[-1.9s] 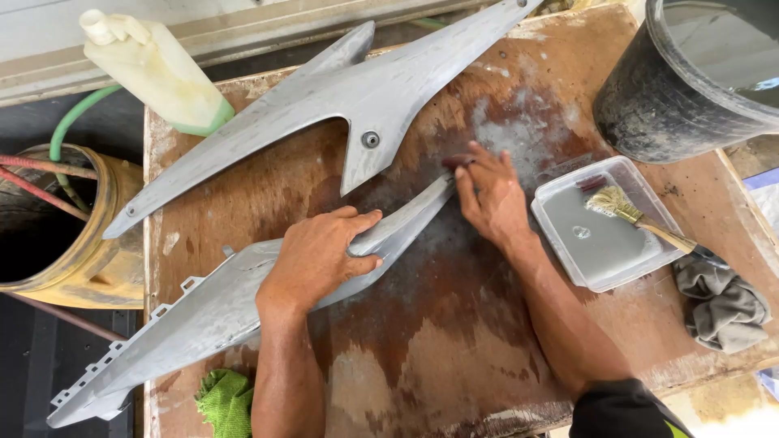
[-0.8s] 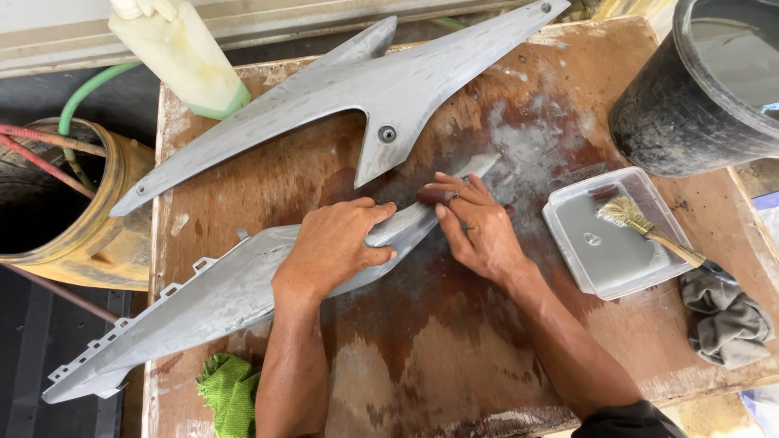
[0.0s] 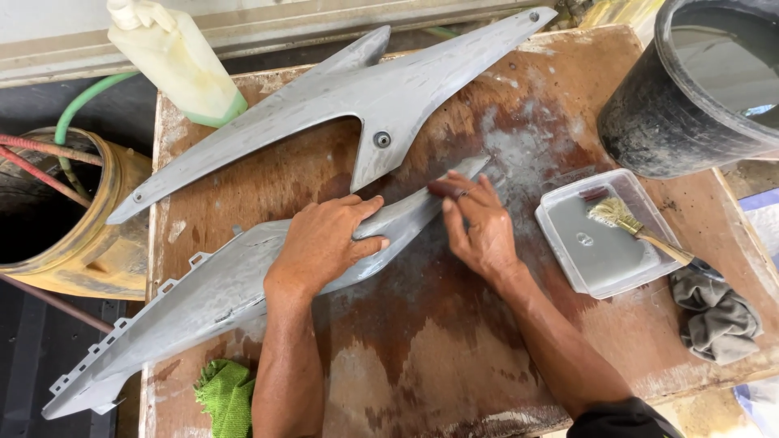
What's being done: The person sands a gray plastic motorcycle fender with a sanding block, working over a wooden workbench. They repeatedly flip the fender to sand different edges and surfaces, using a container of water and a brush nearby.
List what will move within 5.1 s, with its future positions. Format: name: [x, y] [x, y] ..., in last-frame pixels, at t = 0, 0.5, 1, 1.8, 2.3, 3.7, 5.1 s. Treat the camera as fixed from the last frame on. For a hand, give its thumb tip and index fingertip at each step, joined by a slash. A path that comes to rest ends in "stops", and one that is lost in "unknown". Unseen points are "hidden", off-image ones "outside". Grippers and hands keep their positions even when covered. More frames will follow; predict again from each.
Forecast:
long gray plastic fender with edge tabs: [258, 265] [262, 261] [263, 252] [262, 248] [248, 256] [283, 233] [283, 242]
folded maroon sandpaper: [444, 189] [480, 165] [465, 177] [430, 196] [426, 195] [479, 174] [429, 214]
left hand: [383, 245]/[383, 201] [383, 239]/[380, 197] [376, 219]/[372, 189] [361, 197]/[360, 177] [301, 257]/[261, 203] [324, 265]/[314, 182] [348, 206]/[321, 173]
right hand: [445, 198]/[434, 193] [477, 177]/[473, 175] [460, 191]/[456, 187] [429, 209]/[424, 203] [425, 207]/[422, 201] [474, 184]/[470, 180] [423, 232]/[418, 212]

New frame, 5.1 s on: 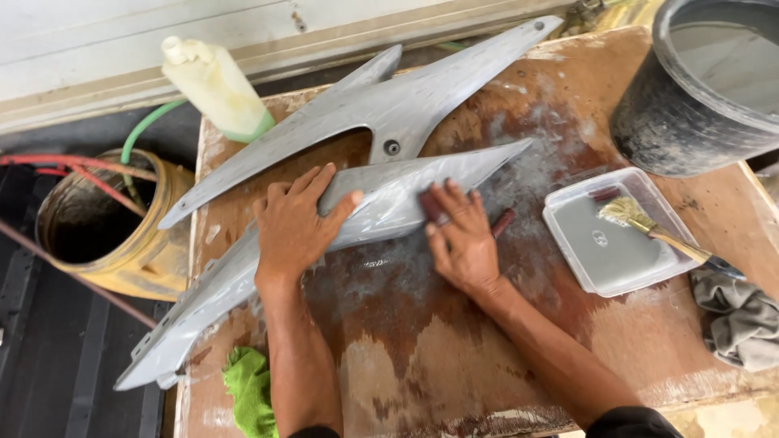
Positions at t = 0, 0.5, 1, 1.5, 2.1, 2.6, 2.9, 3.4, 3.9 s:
folded maroon sandpaper: [433, 206] [432, 197] [453, 175] [442, 181] [442, 177] [407, 201] [418, 188] [415, 200] [441, 214]
left hand: [354, 195]/[333, 170] [375, 220]/[332, 170] [376, 220]/[334, 170] [377, 224]/[334, 172] [375, 225]/[333, 171] [374, 232]/[334, 169] stops
right hand: [428, 222]/[423, 205] [429, 210]/[422, 187] [449, 191]/[447, 166] [435, 196]/[433, 170] [436, 191]/[433, 164] [400, 215]/[393, 190] [412, 204]/[408, 178] [411, 214]/[405, 186] [437, 228]/[432, 211]

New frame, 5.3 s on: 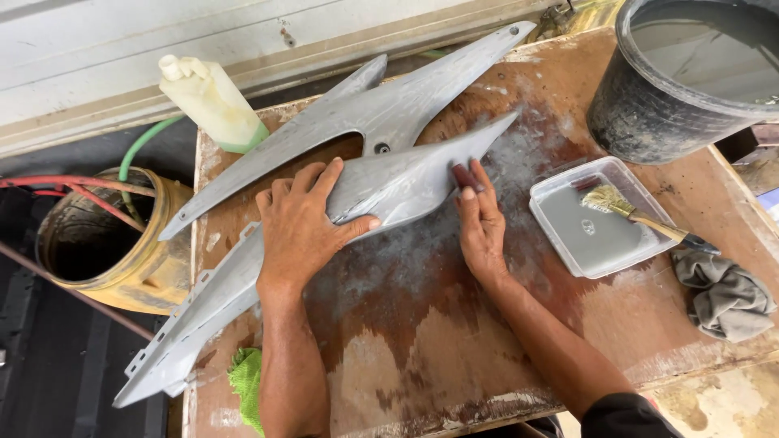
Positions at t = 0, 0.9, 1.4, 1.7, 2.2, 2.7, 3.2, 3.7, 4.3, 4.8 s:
long gray plastic fender with edge tabs: [304, 213] [212, 28] [174, 101] [220, 109] [305, 218] [368, 222] [372, 215] stops
folded maroon sandpaper: [464, 176] hidden hidden hidden [258, 156] [319, 181] [386, 216] [393, 219] [361, 257] [382, 235]
left hand: [380, 226]/[339, 164] [306, 4]/outside [82, 66]/outside [162, 190]/[150, 162] [245, 209]/[211, 177] [335, 232]/[299, 221] [334, 222]/[313, 216] [320, 214]/[314, 219] [304, 216]/[306, 222] [303, 216]/[310, 219]

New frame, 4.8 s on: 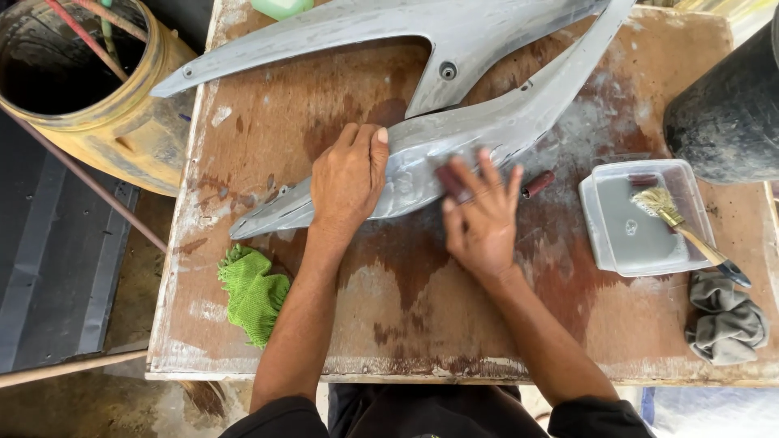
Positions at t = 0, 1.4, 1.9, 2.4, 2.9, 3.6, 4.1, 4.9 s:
long gray plastic fender with edge tabs: [441, 151] [453, 146] [453, 146] [457, 137] [443, 143] stops
folded maroon sandpaper: [452, 181] [601, 173] [642, 226] [491, 146] [455, 165] [450, 147] [415, 158] [446, 149]
left hand: [380, 132]/[376, 138] [490, 161]/[496, 138] [615, 237]/[604, 227] [424, 115]/[422, 100] [406, 118]/[390, 109] [382, 124]/[397, 111] [382, 125]/[398, 109] [398, 137]/[398, 113]
right hand: [446, 194]/[441, 172] [591, 183]/[583, 173] [644, 236]/[641, 234] [487, 163]/[481, 145] [450, 179]/[441, 157] [443, 164]/[438, 137] [408, 174]/[405, 149] [440, 165]/[436, 145]

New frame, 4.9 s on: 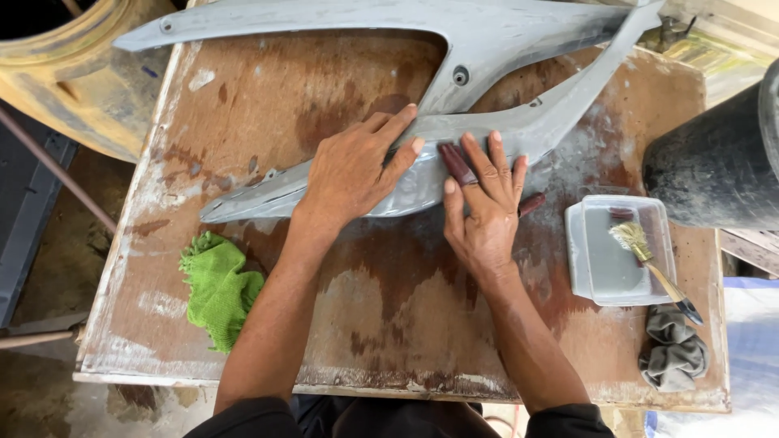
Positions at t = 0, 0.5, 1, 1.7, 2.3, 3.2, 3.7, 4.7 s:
folded maroon sandpaper: [456, 163] [495, 161] [479, 168] [457, 182] [408, 181] [420, 168] [445, 157] [406, 169]
left hand: [414, 143]/[413, 115] [419, 153]/[410, 113] [397, 127]/[409, 113] [385, 124]/[407, 122] [377, 120]/[401, 138] [372, 119]/[389, 109] [375, 118]/[390, 108] [375, 118]/[394, 102]
right hand: [448, 178]/[446, 157] [489, 173]/[486, 149] [473, 185]/[467, 159] [449, 192]/[443, 169] [419, 197]/[411, 186] [428, 178]/[417, 168] [452, 170]/[446, 157] [412, 184]/[406, 171]

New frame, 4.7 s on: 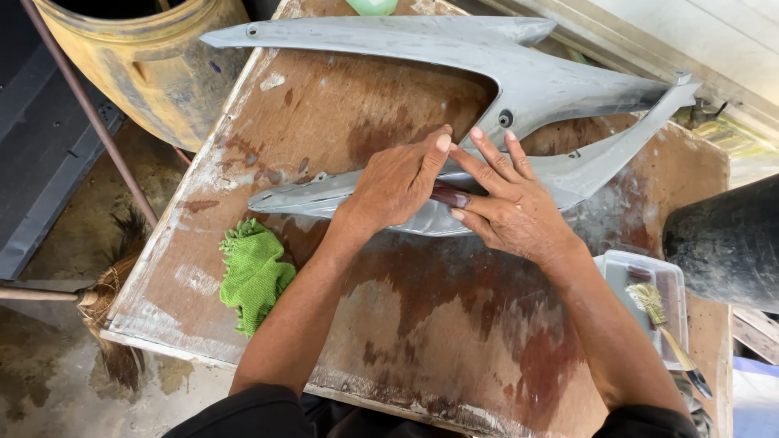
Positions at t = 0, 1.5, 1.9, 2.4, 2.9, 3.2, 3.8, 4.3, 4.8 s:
folded maroon sandpaper: [448, 195] [462, 197] [483, 197] [463, 210] [444, 221] [468, 213] [489, 216] [491, 199] [458, 191]
left hand: [440, 143]/[450, 134] [427, 124]/[447, 121] stops
right hand: [451, 209]/[446, 197] [467, 209]/[464, 201] [489, 213]/[481, 201] [464, 222]/[456, 210] [444, 233]/[442, 224] [468, 221]/[460, 206] [490, 225]/[487, 219] [494, 211]/[483, 198] [465, 202]/[458, 192]

